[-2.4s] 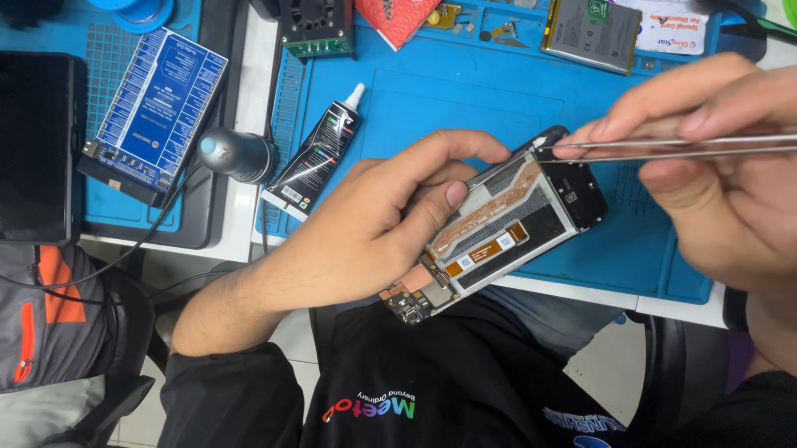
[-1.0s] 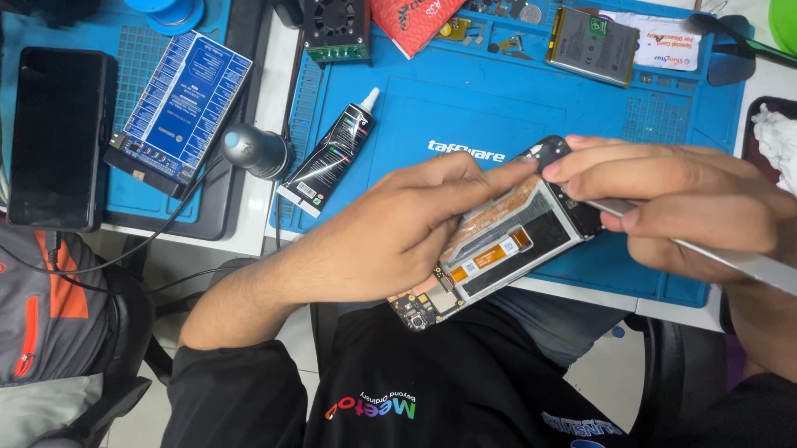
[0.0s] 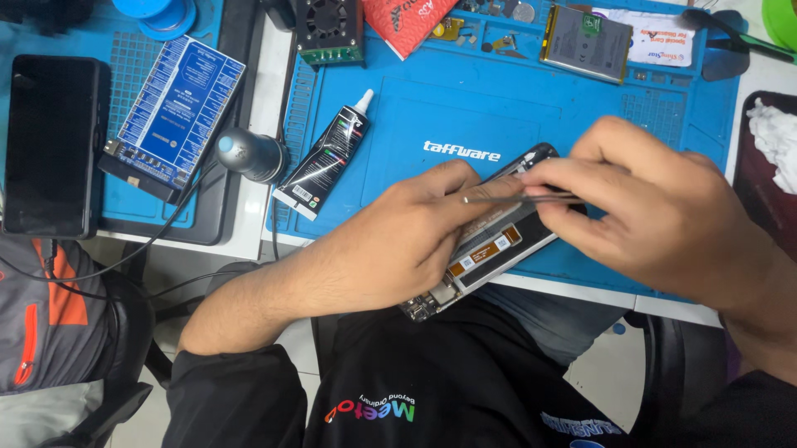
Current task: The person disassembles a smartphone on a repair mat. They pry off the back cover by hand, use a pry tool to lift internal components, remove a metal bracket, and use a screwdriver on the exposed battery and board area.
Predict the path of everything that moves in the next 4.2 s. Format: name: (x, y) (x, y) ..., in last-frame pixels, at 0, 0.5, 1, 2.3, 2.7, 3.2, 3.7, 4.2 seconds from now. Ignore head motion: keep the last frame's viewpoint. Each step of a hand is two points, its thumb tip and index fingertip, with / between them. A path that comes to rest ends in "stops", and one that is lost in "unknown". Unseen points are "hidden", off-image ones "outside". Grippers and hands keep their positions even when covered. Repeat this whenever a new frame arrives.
opened smartphone: (486, 234) (484, 225) (488, 231) (487, 236) (487, 240) (490, 256) (493, 240) (487, 245)
metal tweezers: (536, 199) (503, 176) (606, 185) (668, 125) (669, 128) (700, 272) (591, 163) hidden
left hand: (448, 224)/(524, 188) (457, 221)/(511, 171) (471, 192)/(488, 172) (452, 208)/(505, 185) (442, 222)/(512, 186) (436, 235)/(525, 189) (446, 226)/(531, 180) (449, 240)/(521, 192)
right hand: (544, 206)/(543, 176) (537, 204)/(532, 167) (580, 181)/(574, 162) (618, 143)/(651, 105) (619, 146)/(650, 118) (637, 247)/(648, 240) (591, 167)/(593, 138) (532, 206)/(525, 185)

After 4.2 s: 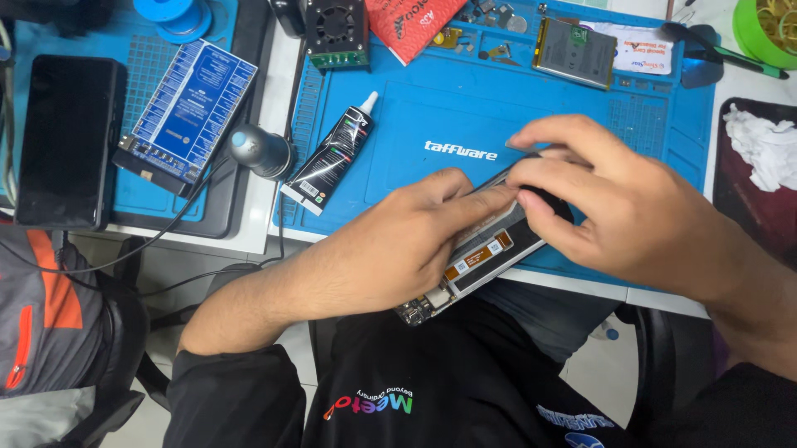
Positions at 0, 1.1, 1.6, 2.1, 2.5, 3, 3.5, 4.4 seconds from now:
opened smartphone: (486, 240) (481, 223) (485, 222) (475, 215) (468, 201) (474, 194) (472, 189) (470, 79)
left hand: (449, 236)/(518, 188) (459, 181)/(474, 156) (447, 201)/(507, 158) (443, 188)/(499, 154) (451, 154)/(487, 135) (462, 149)/(484, 109) (461, 140)/(473, 106) (437, 114)/(387, 50)
right hand: (528, 202)/(521, 182) (512, 166)/(522, 150) (524, 186)/(530, 151) (514, 168)/(519, 148) (530, 176)/(535, 183) (478, 219)/(485, 177) (486, 196)/(484, 196) (482, 153)/(519, 51)

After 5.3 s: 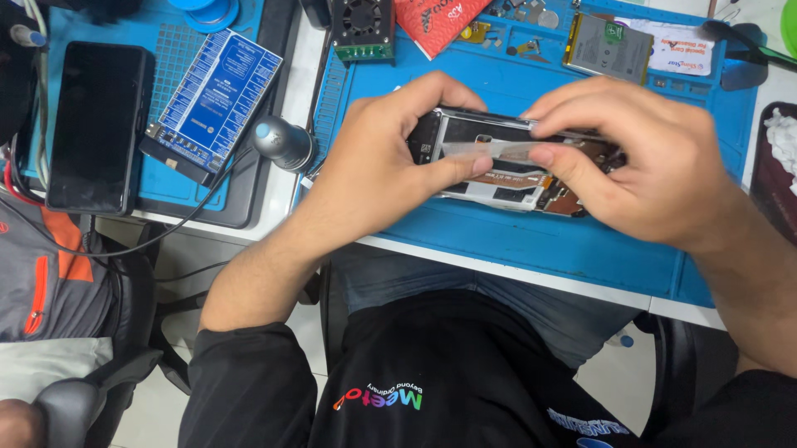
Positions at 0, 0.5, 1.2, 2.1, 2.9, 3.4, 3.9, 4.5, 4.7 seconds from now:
opened smartphone: (513, 162) (526, 170) (533, 134) (535, 97) (554, 126) (543, 127) (442, 74) (480, 95) (489, 90)
silver phone battery with yellow edges: (608, 49) (608, 49) (608, 49) (608, 49) (608, 49) (608, 49) (608, 49) (609, 57) (607, 86)
left hand: (481, 167)/(472, 121) (494, 155)/(478, 141) (479, 124)/(495, 95) (465, 111)/(474, 87) (495, 152)/(518, 92) (481, 174)/(510, 89) (410, 144)/(417, 6) (448, 141)/(500, 34) (448, 131)/(506, 41)
right hand: (540, 150)/(541, 140) (549, 149)/(573, 128) (538, 205)/(539, 108) (567, 177)/(593, 46) (560, 139)/(616, 49) (495, 243)/(493, 142) (621, 59)/(650, 21) (601, 75)/(626, 17) (631, 72)/(637, 38)

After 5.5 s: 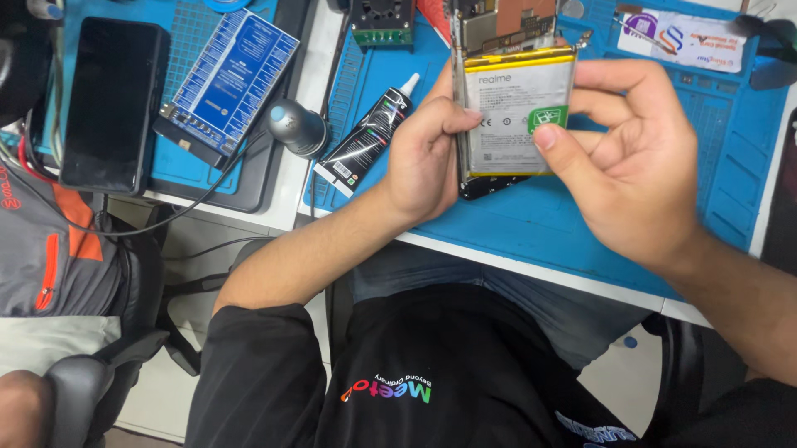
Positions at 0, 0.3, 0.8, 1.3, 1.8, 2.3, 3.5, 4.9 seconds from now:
opened smartphone: (508, 62) (496, 66) (499, 78) (497, 80) (494, 83) (544, 108) (612, 86) (587, 67)
silver phone battery with yellow edges: (516, 115) (500, 117) (505, 121) (502, 127) (492, 128) (520, 148) (581, 123) (536, 79)
left hand: (467, 115)/(505, 43) (460, 120)/(504, 36) (519, 113)/(520, 58) (511, 121)/(507, 76) (501, 115)/(506, 56) (506, 128)/(526, 66) (534, 161)/(534, 118) (498, 124)/(446, 38)
right hand: (551, 134)/(577, 81) (530, 135)/(549, 86) (553, 119)/(556, 73) (547, 130)/(573, 97) (570, 116)/(566, 59) (582, 127)/(573, 66) (610, 80)/(640, 29) (607, 126)/outside

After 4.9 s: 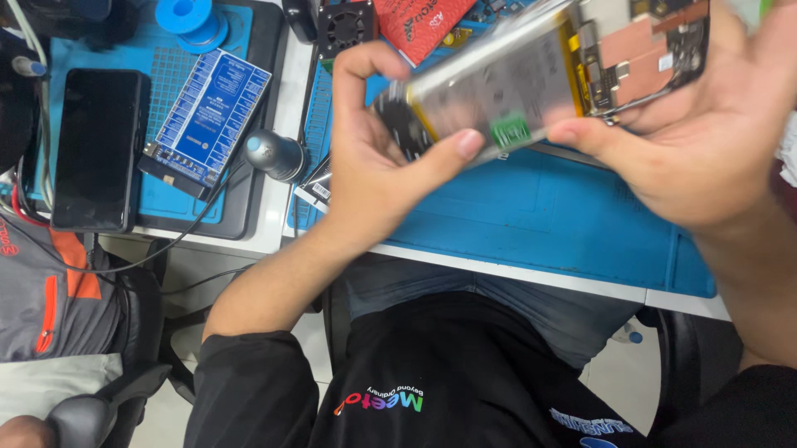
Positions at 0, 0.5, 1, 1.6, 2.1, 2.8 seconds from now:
opened smartphone: (542, 75) (553, 96) (549, 92) (556, 167) (548, 168) (472, 132)
metal tweezers: (579, 157) (579, 157) (579, 157) hidden hidden (680, 136)
silver phone battery with yellow edges: (496, 90) (515, 138) (517, 140) (541, 196) (532, 199) (479, 160)
left hand: (465, 135)/(408, 59) (465, 161)/(460, 117) (480, 168)/(473, 126) (527, 198)/(524, 172) (505, 181)/(511, 171) (477, 165)/(461, 118)
right hand: (571, 128)/outside (605, 117)/(622, 89) (589, 97)/outside (590, 152)/(573, 105) (582, 157)/(570, 106) (660, 157)/(663, 135)

